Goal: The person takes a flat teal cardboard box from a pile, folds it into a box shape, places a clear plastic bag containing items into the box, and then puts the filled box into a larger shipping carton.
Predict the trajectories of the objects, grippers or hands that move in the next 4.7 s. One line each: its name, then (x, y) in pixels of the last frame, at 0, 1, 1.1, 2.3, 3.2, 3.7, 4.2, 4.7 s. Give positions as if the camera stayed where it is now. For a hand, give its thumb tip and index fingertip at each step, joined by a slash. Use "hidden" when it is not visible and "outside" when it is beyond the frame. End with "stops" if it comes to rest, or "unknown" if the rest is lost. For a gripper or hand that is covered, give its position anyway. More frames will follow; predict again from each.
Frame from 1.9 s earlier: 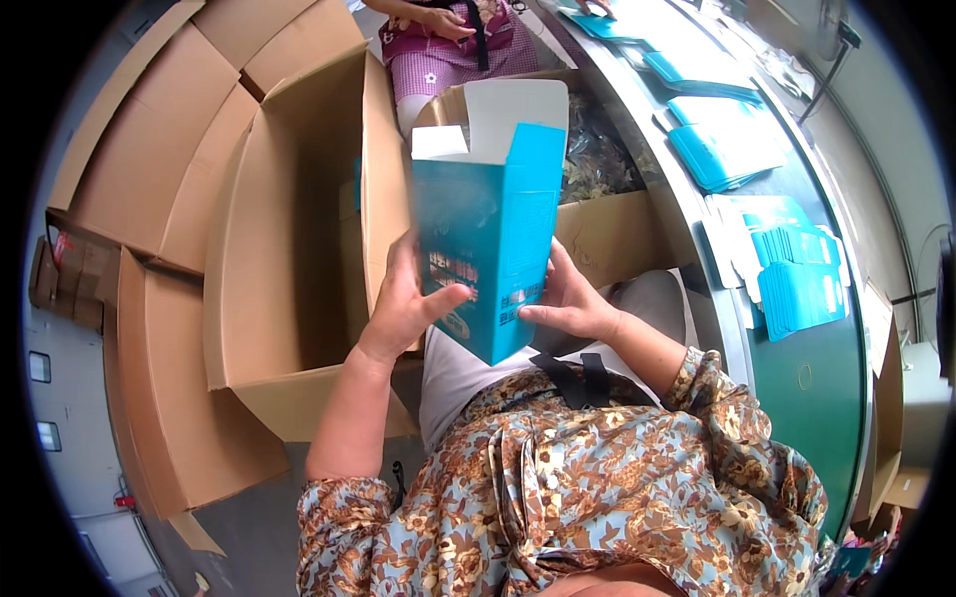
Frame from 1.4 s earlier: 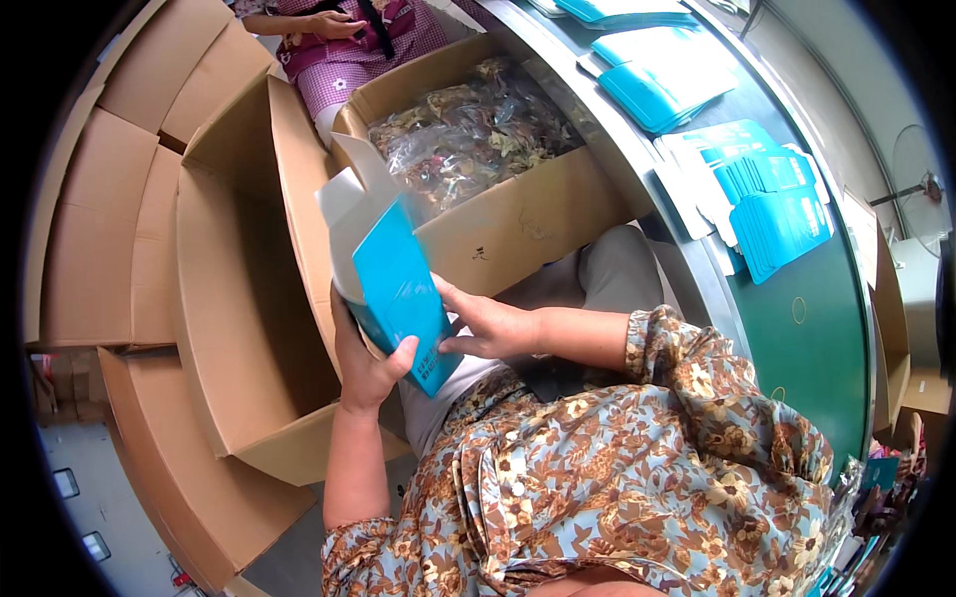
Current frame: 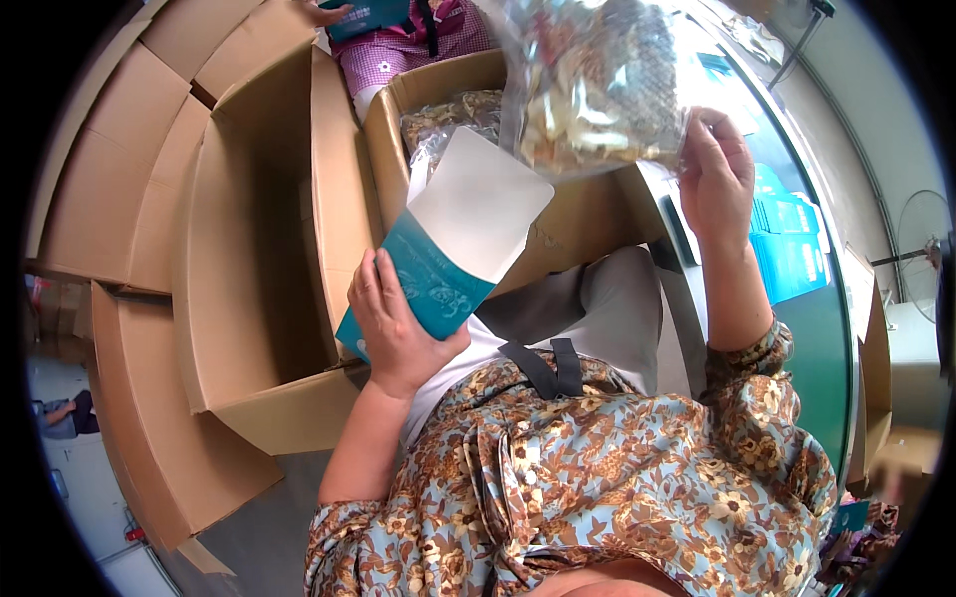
teal cardboard box: (433, 269) (466, 285) (463, 287) (481, 308) (447, 280) (422, 316) stops
clear plastic bag of dried goods: (595, 82) (530, 192) (529, 199) (532, 259) (468, 266) (433, 300) (417, 320) (425, 320)
left hand: (453, 317)/(383, 249) (494, 318)/(445, 250) (490, 320)/(440, 253) (512, 346)/(476, 281) (481, 327)/(379, 274) (410, 322)/(326, 275) (376, 300)/(356, 284) (396, 316)/(383, 304)
right hand: (692, 122)/(681, 112) (535, 260)/(536, 252) (536, 276)/(531, 264) (545, 297)/(528, 280) (567, 268)/(551, 234) (468, 312)/(444, 266) (462, 344)/(429, 314) (459, 335)/(427, 306)

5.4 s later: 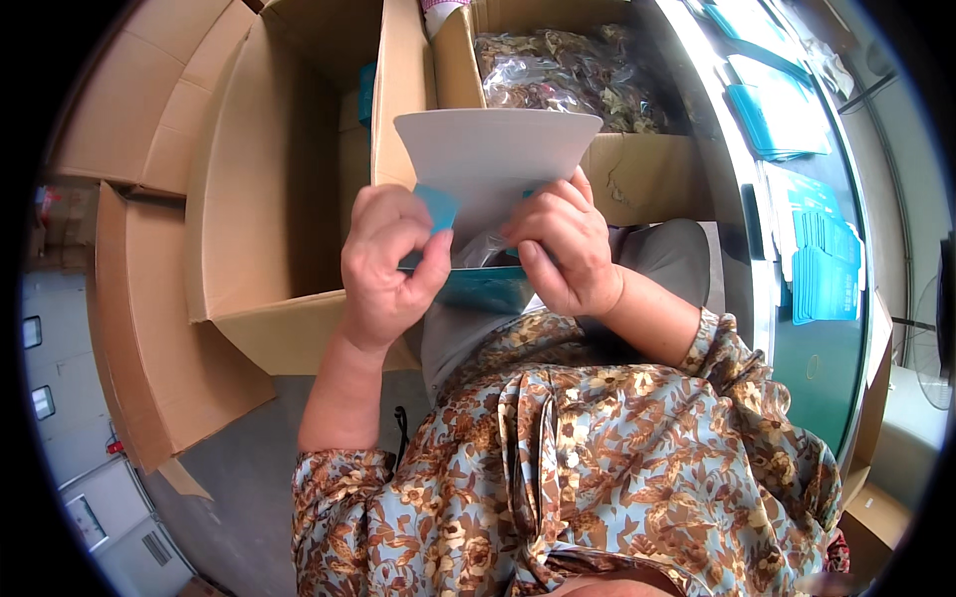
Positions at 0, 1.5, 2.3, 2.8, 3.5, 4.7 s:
teal cardboard box: (485, 246) (482, 227) (496, 223) (496, 222) (493, 226) (483, 222)
left hand: (441, 232)/(437, 230) (455, 237)/(451, 194) (452, 210)/(457, 162) (475, 222)/(463, 193) (468, 224)/(462, 212) (456, 203)/(450, 202)
right hand: (525, 242)/(525, 234) (537, 236)/(519, 186) (535, 221)/(519, 176) (533, 219)/(520, 185) (536, 218)/(524, 194) (537, 222)/(517, 175)

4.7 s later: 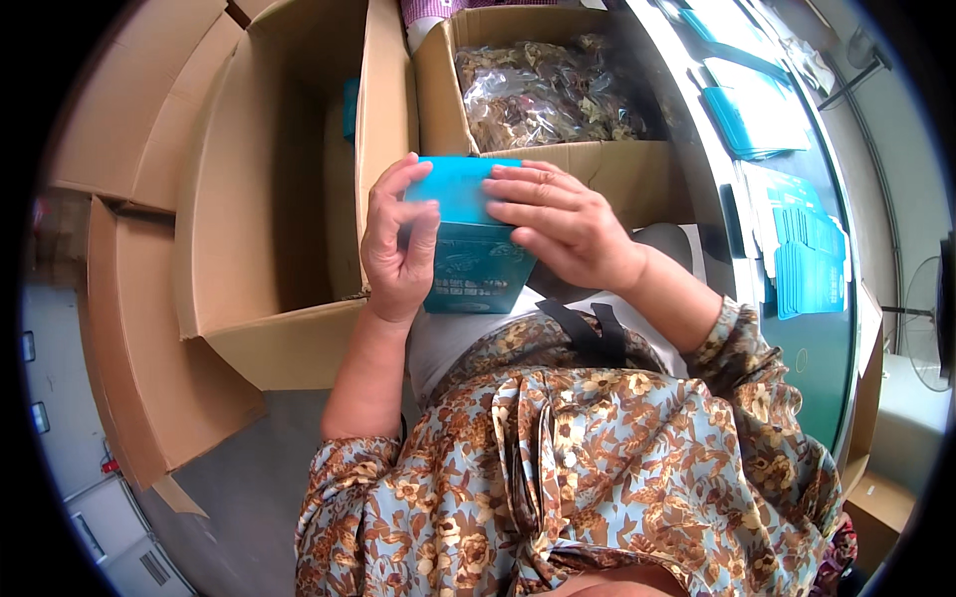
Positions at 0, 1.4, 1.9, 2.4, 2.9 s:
teal cardboard box: (471, 231) (471, 244) (465, 247) (480, 206) (279, 201)
left hand: (443, 213)/(437, 212) (459, 306)/(412, 231) (482, 299)/(429, 216) (461, 279)/(408, 199) (270, 187)/(273, 200)
right hand: (523, 230)/(503, 185) (535, 226)/(502, 201) (474, 286)/(440, 190) (553, 228)/(520, 109) (546, 126)/(543, 106)

